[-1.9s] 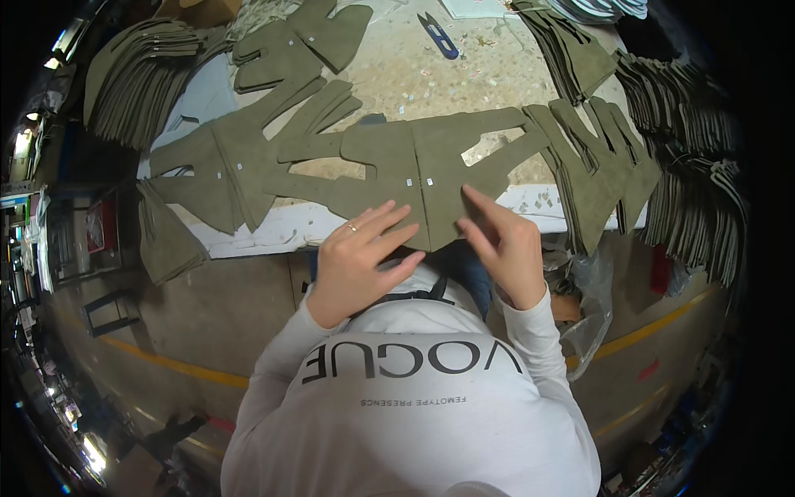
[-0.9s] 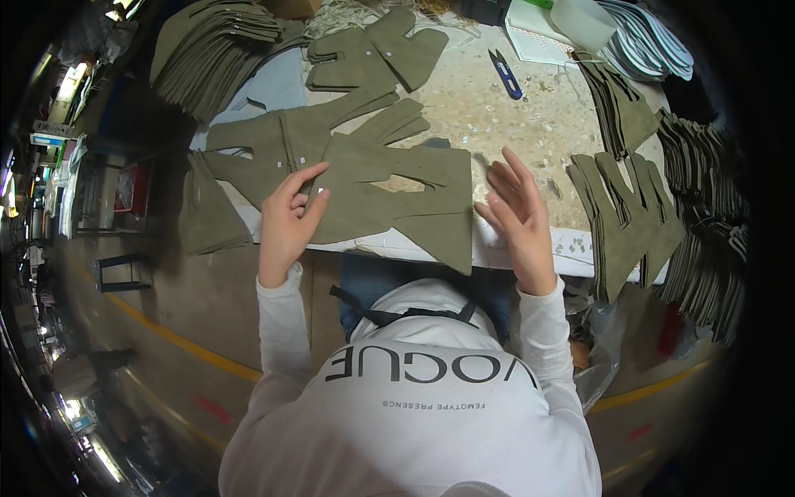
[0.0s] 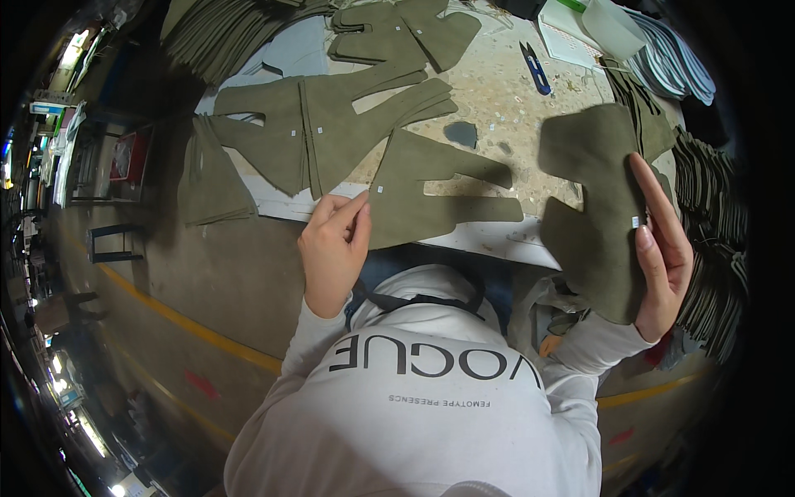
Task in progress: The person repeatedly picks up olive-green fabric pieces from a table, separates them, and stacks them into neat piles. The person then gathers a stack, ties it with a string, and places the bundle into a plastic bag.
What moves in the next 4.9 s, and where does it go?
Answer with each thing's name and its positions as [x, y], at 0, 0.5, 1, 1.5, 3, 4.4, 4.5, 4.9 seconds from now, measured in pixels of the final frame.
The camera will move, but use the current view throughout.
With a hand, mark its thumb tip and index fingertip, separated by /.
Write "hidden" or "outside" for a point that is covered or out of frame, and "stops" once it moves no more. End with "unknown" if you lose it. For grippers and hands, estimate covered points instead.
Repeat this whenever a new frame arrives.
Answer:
large olive forked fabric piece: [596, 230] [491, 214] [641, 214] [453, 188] [217, 182] hidden hidden hidden
large olive forked fabric piece: [412, 193] [405, 205] [419, 209] [399, 225] hidden hidden hidden hidden
small olive notched fabric piece: [602, 199] [508, 199] [650, 203] hidden hidden hidden hidden hidden
large olive forked fabric piece: [276, 130] [276, 130] [276, 130] [276, 130] [276, 130] [390, 125] [415, 153] [431, 185]
large olive forked fabric piece: [335, 124] [335, 124] [335, 124] [335, 124] [335, 124] [595, 28] [606, 76] [509, 189]
left hand: [365, 208]/[365, 195] [372, 189]/[382, 160] [388, 210]/[393, 173] [385, 210]/[381, 158] [211, 207]/[175, 209] [445, 172]/[447, 161] [458, 220]/[461, 208] [454, 265]/[465, 252]
right hand: [641, 231]/[634, 160] [533, 214]/[526, 175] [671, 219]/[673, 167] [413, 219]/[404, 173] [511, 153]/[499, 135] [631, 32]/[628, 17] [623, 97]/[623, 79] [507, 249]/[504, 237]

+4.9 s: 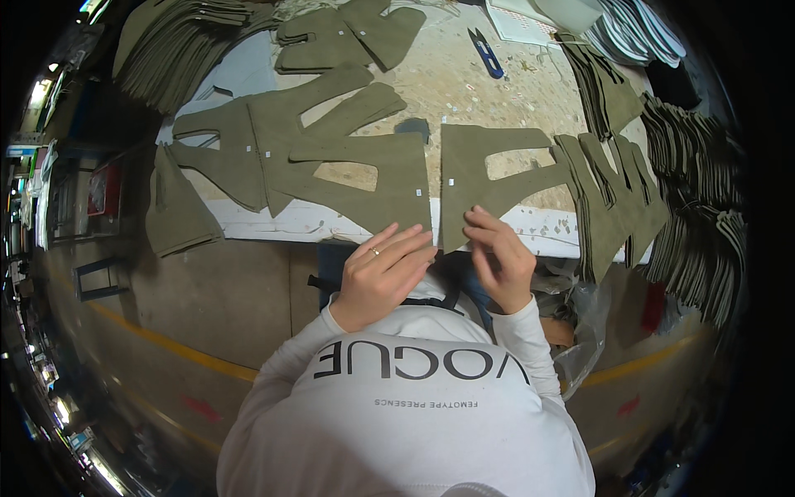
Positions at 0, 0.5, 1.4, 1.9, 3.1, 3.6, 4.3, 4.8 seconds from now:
large olive forked fabric piece: [391, 186] [398, 191] [360, 202] [360, 202] [360, 202] [360, 202] [360, 202] [391, 218]
large olive forked fabric piece: [470, 180] [459, 188] [458, 192] [458, 192] [458, 192] [458, 192] [464, 207] [316, 189]
small olive notched fabric piece: [323, 41] [323, 41] [320, 39] [307, 19] [399, 177] [401, 189] [398, 166] [399, 183]
small olive notched fabric piece: [383, 31] [383, 31] [384, 25] [380, 15] [457, 172] [458, 185] [462, 185] [303, 184]
left hand: [422, 264]/[431, 250] [418, 270]/[424, 259] [328, 69]/[327, 52] [293, 25]/[292, 20] [378, 234]/[396, 222] [386, 259]/[405, 246] [443, 222]/[461, 167] [289, 208]/[290, 158]
right hand: [476, 241]/[470, 229] [468, 262]/[462, 246] [393, 72]/[391, 47] [398, 37]/[403, 32] [469, 252]/[458, 230] [450, 269]/[441, 246] [477, 260]/[472, 260] [418, 218]/[423, 167]

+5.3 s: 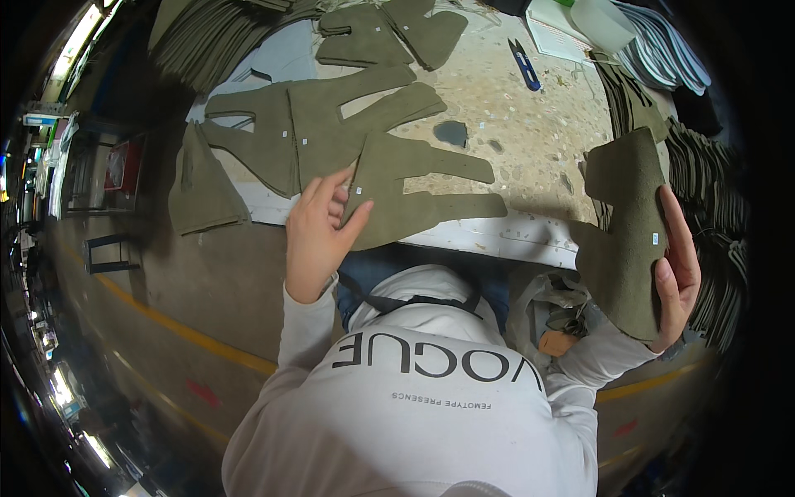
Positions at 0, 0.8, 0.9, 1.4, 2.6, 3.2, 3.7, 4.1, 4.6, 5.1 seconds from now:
large olive forked fabric piece: [611, 248] [482, 218] [483, 219] [627, 194] [493, 199] [485, 176] [599, 129] [454, 195] [402, 215] [185, 154]
large olive forked fabric piece: [391, 199] [386, 208] [387, 208] [399, 206] [402, 227] [423, 242] [399, 220] [387, 225] hidden hidden
small olive notched fabric piece: [627, 224] [497, 196] [497, 197] [639, 176] [506, 181] [495, 156] [603, 107] hidden hidden hidden
left hand: [363, 210]/[356, 175] [358, 201]/[365, 171] [360, 201]/[367, 171] [369, 212]/[374, 178] [373, 232]/[364, 193] [408, 273]/[413, 248] [367, 243]/[342, 190] [361, 243]/[366, 201] [386, 233]/[381, 183] [190, 189]/[153, 161]
right hand: [652, 257]/[650, 183] [522, 210]/[514, 172] [520, 209]/[513, 172] [654, 187]/[649, 140] [534, 189]/[519, 159] [523, 141]/[503, 130] [616, 118]/[597, 81] [424, 231]/[417, 189] [436, 208]/[418, 173] [488, 153]/[477, 136]

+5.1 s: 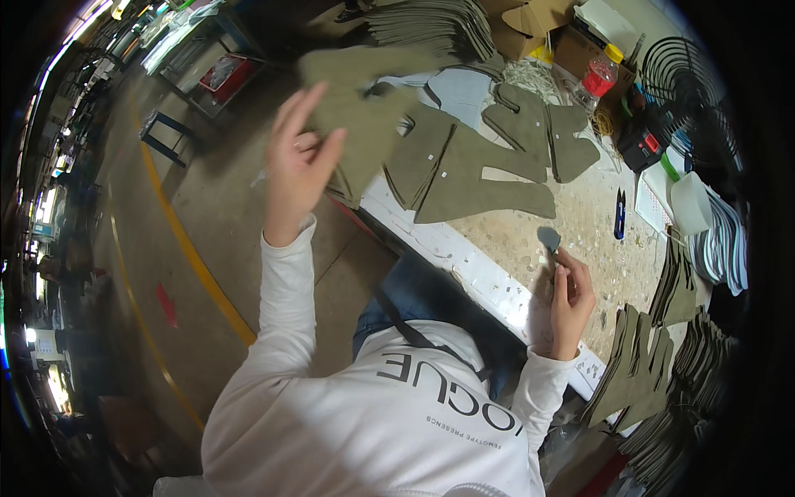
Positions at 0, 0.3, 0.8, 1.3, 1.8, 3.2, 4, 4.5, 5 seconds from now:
large olive forked fabric piece: [354, 112] [326, 153] [325, 150] hidden hidden hidden hidden hidden hidden
large olive forked fabric piece: [416, 152] [416, 152] [416, 152] [412, 115] [472, 152] [503, 258] [513, 268] stops
large olive forked fabric piece: [462, 176] [462, 176] [462, 176] [485, 164] [668, 198] [553, 288] [546, 296] stops
small olive notched fabric piece: [522, 121] [522, 121] [522, 121] [522, 121] [522, 121] [522, 121] [522, 121] [527, 122] [522, 99]
left hand: [340, 142]/[325, 95] [316, 168]/[293, 153] [411, 193]/[409, 175] [396, 118]/[392, 112] [509, 128]/[514, 119] [488, 325]/[510, 316] [479, 130]/[482, 126] [515, 145]/[521, 130] [525, 99]/[526, 91]
right hand: [562, 267]/[562, 250] [564, 268]/[562, 253] [464, 220]/[457, 201] [496, 174]/[494, 165] [684, 217]/[685, 203] [509, 316]/[533, 277] [643, 250]/[645, 238] [552, 165]/[557, 159] [583, 155]/[590, 148]

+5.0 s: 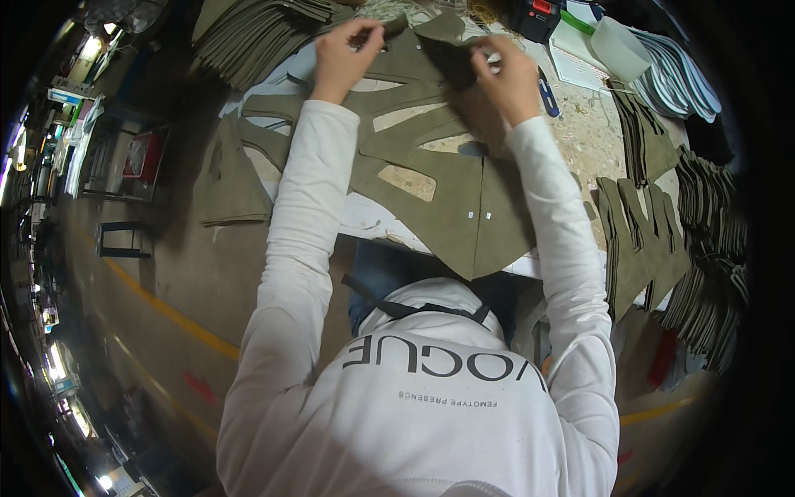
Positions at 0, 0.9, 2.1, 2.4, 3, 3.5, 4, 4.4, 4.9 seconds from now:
large olive forked fabric piece: [450, 205] [450, 205] [430, 210] [438, 220] [396, 207] hidden hidden hidden hidden
large olive forked fabric piece: [503, 214] [503, 214] [519, 201] [589, 192] [459, 154] [472, 204] [467, 197] [677, 236] [645, 247]
small olive notched fabric piece: [379, 35] [456, 183] [455, 200] [464, 200] hidden hidden hidden hidden hidden
small olive notched fabric piece: [450, 47] [514, 188] [510, 184] [584, 184] hidden hidden hidden hidden hidden
left hand: [382, 33]/[380, 25] [437, 239]/[450, 227] [433, 261]/[446, 249] [468, 263]/[482, 253] [281, 212]/[292, 203] [421, 219]/[430, 201] [403, 214]/[411, 192] [424, 216]/[434, 201] [365, 178]/[366, 169]
right hand: [471, 53]/[475, 43] [507, 259]/[499, 240] [499, 246]/[489, 200] [625, 221]/[599, 195] [508, 233]/[500, 162] [484, 258]/[485, 216] [461, 222]/[457, 174] [636, 258]/[658, 220] [643, 270]/[661, 260]

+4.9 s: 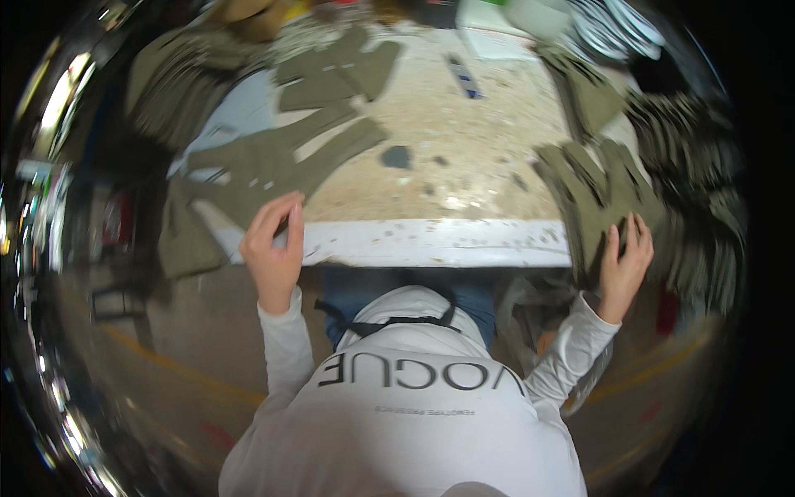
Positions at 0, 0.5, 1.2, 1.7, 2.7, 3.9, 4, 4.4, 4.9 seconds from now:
large olive forked fabric piece: [602, 205] [585, 211] stops
large olive forked fabric piece: [288, 168] [288, 168] [288, 170] [317, 218] [430, 197] [421, 211] [421, 213] [416, 216] [416, 216]
large olive forked fabric piece: [238, 176] [238, 176] [238, 176] [238, 176] [239, 183] [359, 220] [361, 218] [354, 219] [354, 219]
left hand: [296, 209]/[295, 200] [271, 191]/[261, 188] [282, 204]/[256, 185] [320, 256]/[286, 200] [260, 218]/[247, 205] [390, 283]/[396, 270] [391, 282]/[396, 270] [346, 238]/[350, 220] [334, 104]/[330, 85]
right hand: [613, 229]/[631, 213] [570, 191]/[574, 163] [374, 248]/[361, 231] [397, 142]/[338, 150] [447, 216]/[444, 177] [421, 283]/[403, 263] [419, 283]/[404, 263] [436, 241]/[423, 221] [365, 94]/[367, 75]

